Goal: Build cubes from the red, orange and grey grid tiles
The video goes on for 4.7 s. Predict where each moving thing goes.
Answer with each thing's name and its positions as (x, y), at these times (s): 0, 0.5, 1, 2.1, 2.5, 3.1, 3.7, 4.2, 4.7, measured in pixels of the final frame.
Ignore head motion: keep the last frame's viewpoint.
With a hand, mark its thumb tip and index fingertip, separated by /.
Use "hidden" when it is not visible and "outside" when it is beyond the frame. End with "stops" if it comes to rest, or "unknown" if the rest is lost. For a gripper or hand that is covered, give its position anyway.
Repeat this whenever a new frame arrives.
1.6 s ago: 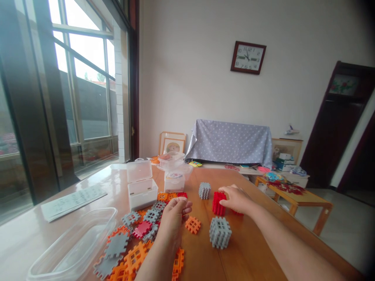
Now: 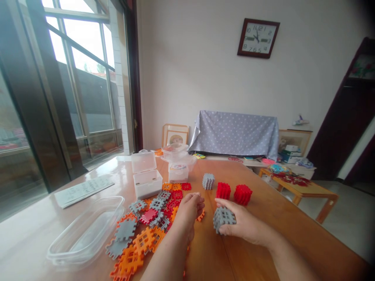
left hand: (202, 193)/(202, 197) (207, 195)/(209, 205) (204, 196)/(206, 205) (210, 198)/(212, 209) (210, 198)/(212, 209) (210, 198)/(210, 209) (212, 201)/(208, 209) unknown
right hand: (223, 232)/(217, 201) (227, 237)/(220, 198) (228, 239)/(223, 196) (229, 237)/(223, 200) (243, 241)/(236, 214) (247, 241)/(242, 222) (249, 239)/(241, 225) (249, 238)/(242, 226) (250, 237)/(242, 229)

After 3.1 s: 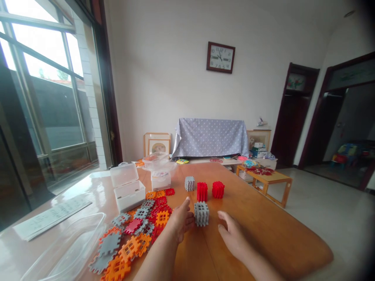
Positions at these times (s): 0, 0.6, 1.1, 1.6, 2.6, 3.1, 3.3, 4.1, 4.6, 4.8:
grey grid cube: (202, 214) (202, 214) (202, 214) (202, 214) (201, 214) (202, 213) (203, 214) (217, 205) (226, 201) (226, 202)
right hand: (222, 227)/(217, 213) (223, 226)/(216, 216) (223, 224)/(218, 216) (223, 223)/(218, 219) (223, 221)/(219, 220) (224, 220)/(220, 221) (224, 220)/(220, 219) (242, 211)/(240, 205) stops

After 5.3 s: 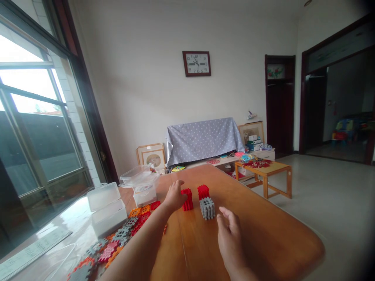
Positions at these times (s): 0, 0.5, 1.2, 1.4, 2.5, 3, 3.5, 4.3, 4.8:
pile of red, orange and grey tiles: (117, 240) (117, 240) (117, 240) (117, 240) (117, 240) (117, 240) (117, 240) (129, 255) (136, 264)
left hand: (182, 196)/(183, 185) (185, 200)/(189, 187) (187, 201)/(190, 188) (187, 201)/(190, 190) (188, 200)/(190, 188) (180, 189)/(180, 184) (126, 216)/(131, 217) (114, 241)/(116, 236) (135, 241)/(137, 237)
right hand: (221, 215)/(221, 209) (220, 215)/(220, 209) (219, 216)/(218, 210) (218, 216)/(219, 209) (218, 215)/(218, 210) (220, 215)/(219, 214) (203, 229)/(205, 228) (127, 226)/(128, 220) unknown

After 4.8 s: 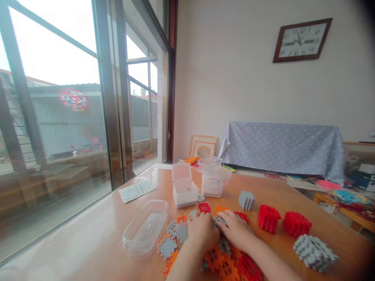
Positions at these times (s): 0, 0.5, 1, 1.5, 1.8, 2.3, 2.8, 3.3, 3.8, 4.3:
small orange grid tile: hidden hidden hidden hidden hidden hidden (262, 255) (262, 255) (245, 245) (244, 232)
pile of red, orange and grey tiles: (216, 251) (215, 238) (219, 231) (226, 252) (227, 256) (230, 251) (228, 260) (230, 269) (226, 260) (223, 263)
left hand: (214, 228)/(212, 224) (199, 212)/(200, 211) (201, 217)/(202, 215) (212, 219)/(213, 214) (232, 237)/(223, 222) (220, 223)/(221, 224) (225, 236)/(225, 229) (249, 255)/(242, 239) (236, 247)/(238, 237) (245, 243)/(244, 216)

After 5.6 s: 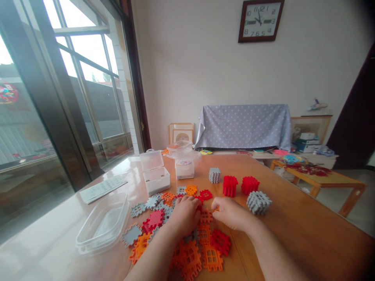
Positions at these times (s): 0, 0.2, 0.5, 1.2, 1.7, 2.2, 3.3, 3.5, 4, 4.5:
pile of red, orange and grey tiles: (183, 233) (183, 233) (183, 233) (183, 233) (175, 234) (175, 232) stops
left hand: (199, 212)/(201, 212) (199, 213)/(203, 210) (205, 223)/(206, 209) (209, 223)/(208, 208) (211, 222)/(209, 208) (198, 194)/(195, 192) (204, 197)/(201, 194) (208, 209)/(209, 204) (222, 237)/(217, 229) (216, 235)/(216, 228)
right hand: (216, 215)/(215, 213) (216, 220)/(218, 217) (218, 250)/(218, 229) (216, 230)/(215, 225) (217, 223)/(218, 219) (209, 216)/(212, 214) (218, 203)/(216, 202) (221, 204)/(221, 206) (223, 223)/(229, 218) (224, 219)/(224, 214)

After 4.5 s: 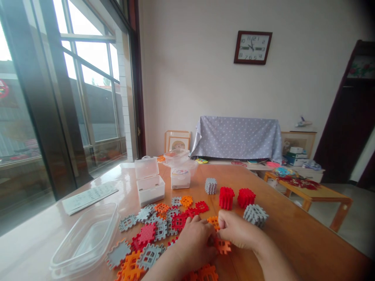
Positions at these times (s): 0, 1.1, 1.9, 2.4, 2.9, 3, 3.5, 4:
small orange grid tile: (214, 223) (212, 215) (217, 223) stops
orange grid tile: (223, 246) (212, 217) (217, 226) stops
left hand: (214, 254)/(213, 246) (203, 206)/(197, 202) (192, 215)/(194, 211) (191, 220)/(192, 219) (193, 223)/(193, 221) (193, 222)/(193, 222) (194, 225)/(193, 225) (202, 235)/(199, 225)
right hand: (222, 235)/(222, 229) (211, 224)/(205, 203) (222, 233)/(213, 219) (222, 233)/(211, 214) (217, 232)/(213, 219) (217, 232)/(214, 218) (220, 231)/(212, 215) (220, 233)/(211, 218)

